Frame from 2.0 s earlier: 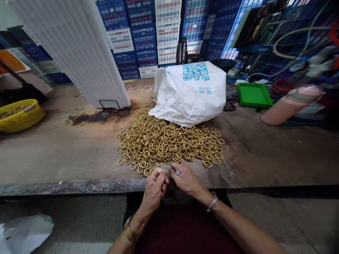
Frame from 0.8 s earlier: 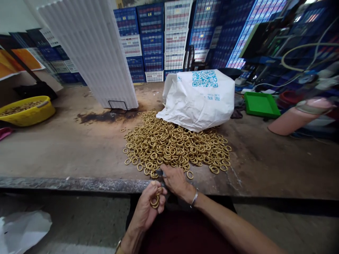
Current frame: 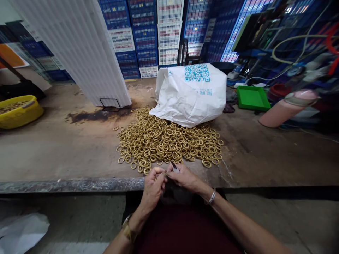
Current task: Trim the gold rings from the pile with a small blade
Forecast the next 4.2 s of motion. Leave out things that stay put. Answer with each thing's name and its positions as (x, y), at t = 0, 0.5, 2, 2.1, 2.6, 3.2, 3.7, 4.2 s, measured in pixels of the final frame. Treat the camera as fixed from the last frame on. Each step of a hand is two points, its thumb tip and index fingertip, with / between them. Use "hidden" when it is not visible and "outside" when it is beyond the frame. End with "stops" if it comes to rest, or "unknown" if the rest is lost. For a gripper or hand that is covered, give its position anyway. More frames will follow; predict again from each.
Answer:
small trimming blade: (175, 168) (178, 166) (174, 179) (173, 179) (189, 169) (188, 168) (187, 165) (184, 171)
gold ring: hidden hidden hidden hidden hidden (181, 169) (178, 176) (174, 173)
left hand: (166, 173)/(165, 173) (168, 169)/(169, 172) (171, 173)/(170, 182) (170, 175)/(170, 183) (168, 177)/(167, 183) (172, 175)/(173, 175) (174, 178)/(179, 174) (176, 176)/(177, 178)
right hand: (167, 174)/(170, 175) (170, 167)/(171, 171) (177, 181)/(174, 183) (178, 181)/(174, 182) (187, 170)/(187, 166) (186, 172)/(185, 173) (180, 176)/(180, 172) (175, 173)/(178, 176)

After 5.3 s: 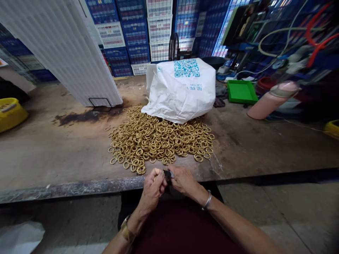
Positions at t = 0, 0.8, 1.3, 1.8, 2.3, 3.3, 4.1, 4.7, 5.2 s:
small trimming blade: (169, 174) (174, 151) (180, 154) (179, 157) (176, 162) (172, 164) (173, 161) stops
gold ring: hidden hidden hidden (168, 165) (166, 168) (167, 174) hidden hidden hidden
left hand: (163, 173)/(163, 181) (159, 173)/(161, 175) (164, 164)/(165, 160) (166, 168)/(168, 168) (166, 169)/(167, 173) (166, 175)/(166, 181) (158, 167)/(158, 172) (163, 167)/(164, 170) (163, 168)/(164, 173)
right hand: (174, 174)/(169, 172) (174, 152)/(173, 153) (175, 157)/(174, 159) (170, 161)/(171, 164) (168, 164)/(170, 168) (173, 167)/(171, 167) (170, 162)/(168, 160) (166, 165)/(168, 170) (168, 164)/(168, 168)

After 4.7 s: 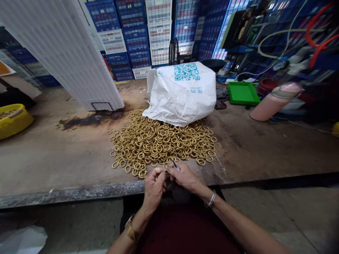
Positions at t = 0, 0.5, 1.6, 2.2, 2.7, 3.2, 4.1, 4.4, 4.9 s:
small trimming blade: (176, 167) (177, 166) (172, 160) (177, 165) (176, 169) (175, 170) (169, 176) (172, 168) (168, 166)
gold ring: hidden hidden hidden hidden hidden (164, 173) (164, 174) (168, 181) hidden
left hand: (165, 171)/(166, 174) (165, 172)/(166, 177) (157, 173)/(158, 179) (159, 172)/(160, 174) (160, 169)/(162, 168) (165, 173)/(167, 178) (163, 173)/(165, 178) (166, 181)/(168, 189) (170, 198)/(169, 203)
right hand: (168, 169)/(170, 174) (170, 168)/(170, 172) (171, 161)/(172, 158) (172, 164)/(171, 166) (170, 169)/(170, 169) (166, 170)/(169, 174) (171, 178)/(169, 179) (175, 172)/(172, 171) (168, 168)/(168, 165)

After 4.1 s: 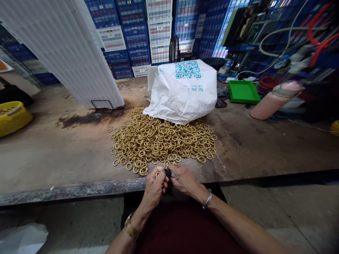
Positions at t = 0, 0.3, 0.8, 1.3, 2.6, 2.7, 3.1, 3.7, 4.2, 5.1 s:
small trimming blade: (170, 174) (173, 165) (169, 163) (168, 163) (182, 162) (182, 162) (176, 173) (173, 174) (172, 157) (181, 159)
gold ring: (165, 171) (169, 178) hidden hidden hidden hidden hidden hidden hidden hidden
gold ring: hidden hidden hidden hidden (173, 167) (173, 168) (171, 169) (169, 171) (165, 176) hidden
left hand: (165, 170)/(166, 175) (167, 178)/(170, 186) (170, 194)/(169, 200) (176, 195)/(177, 189) (173, 169)/(175, 174) (173, 169)/(174, 174) (175, 168)/(175, 174) (171, 172)/(172, 180) (165, 173)/(165, 177) (167, 167)/(168, 166)
right hand: (172, 175)/(169, 176) (175, 170)/(172, 168) (169, 166)/(168, 162) (173, 165)/(169, 162) (174, 164)/(175, 169) (176, 163)/(176, 168) (178, 175)/(175, 176) (178, 172)/(175, 170) (174, 160)/(173, 156) (173, 162)/(175, 162)

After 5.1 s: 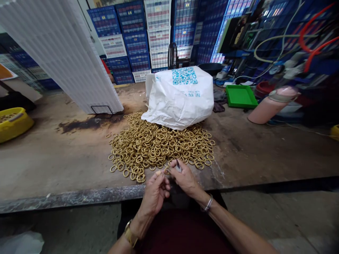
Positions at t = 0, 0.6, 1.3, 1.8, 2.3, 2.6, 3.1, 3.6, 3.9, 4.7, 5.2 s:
small trimming blade: (179, 166) (176, 171) (170, 178) (171, 172) (171, 172) (176, 172) (174, 170) (176, 170) (173, 178) (173, 168) (173, 165)
gold ring: (167, 171) (166, 175) (165, 176) (155, 183) hidden hidden hidden hidden hidden hidden hidden
bunch of gold rings: hidden hidden hidden hidden (153, 189) hidden hidden hidden hidden (153, 200) (153, 193)
left hand: (164, 174)/(165, 173) (166, 175)/(168, 183) (165, 175)/(165, 182) (155, 179)/(155, 186) (152, 177)/(153, 185) (162, 177)/(162, 174) (164, 176)/(163, 178) (166, 178)/(165, 184) (164, 177)/(163, 183) (158, 181)/(160, 188) (155, 178)/(158, 182)
right hand: (170, 169)/(172, 169) (168, 173)/(171, 176) (171, 181)/(168, 183) (171, 174)/(170, 170) (172, 174)/(170, 173) (168, 177)/(170, 180) (166, 172)/(168, 175) (169, 172)/(170, 175) (170, 179)/(170, 182) (174, 171)/(172, 168) (174, 166)/(173, 167)

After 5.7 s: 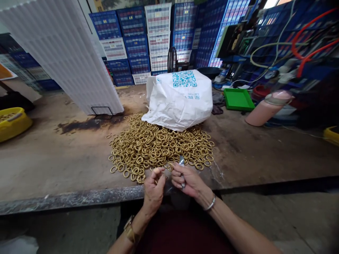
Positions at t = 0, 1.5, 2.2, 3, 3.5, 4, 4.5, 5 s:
small trimming blade: (181, 163) (177, 172) (177, 171) (171, 183) (170, 170) (171, 171) (180, 169) (178, 167)
gold ring: (171, 167) (169, 173) (168, 177) (166, 179) hidden hidden hidden hidden
right hand: (172, 166)/(176, 169) (169, 174)/(166, 173) (169, 173)/(171, 177) (170, 184)/(167, 187) (173, 172)/(171, 168) (174, 171)/(172, 171) (171, 177)/(174, 178) (170, 171)/(173, 175)

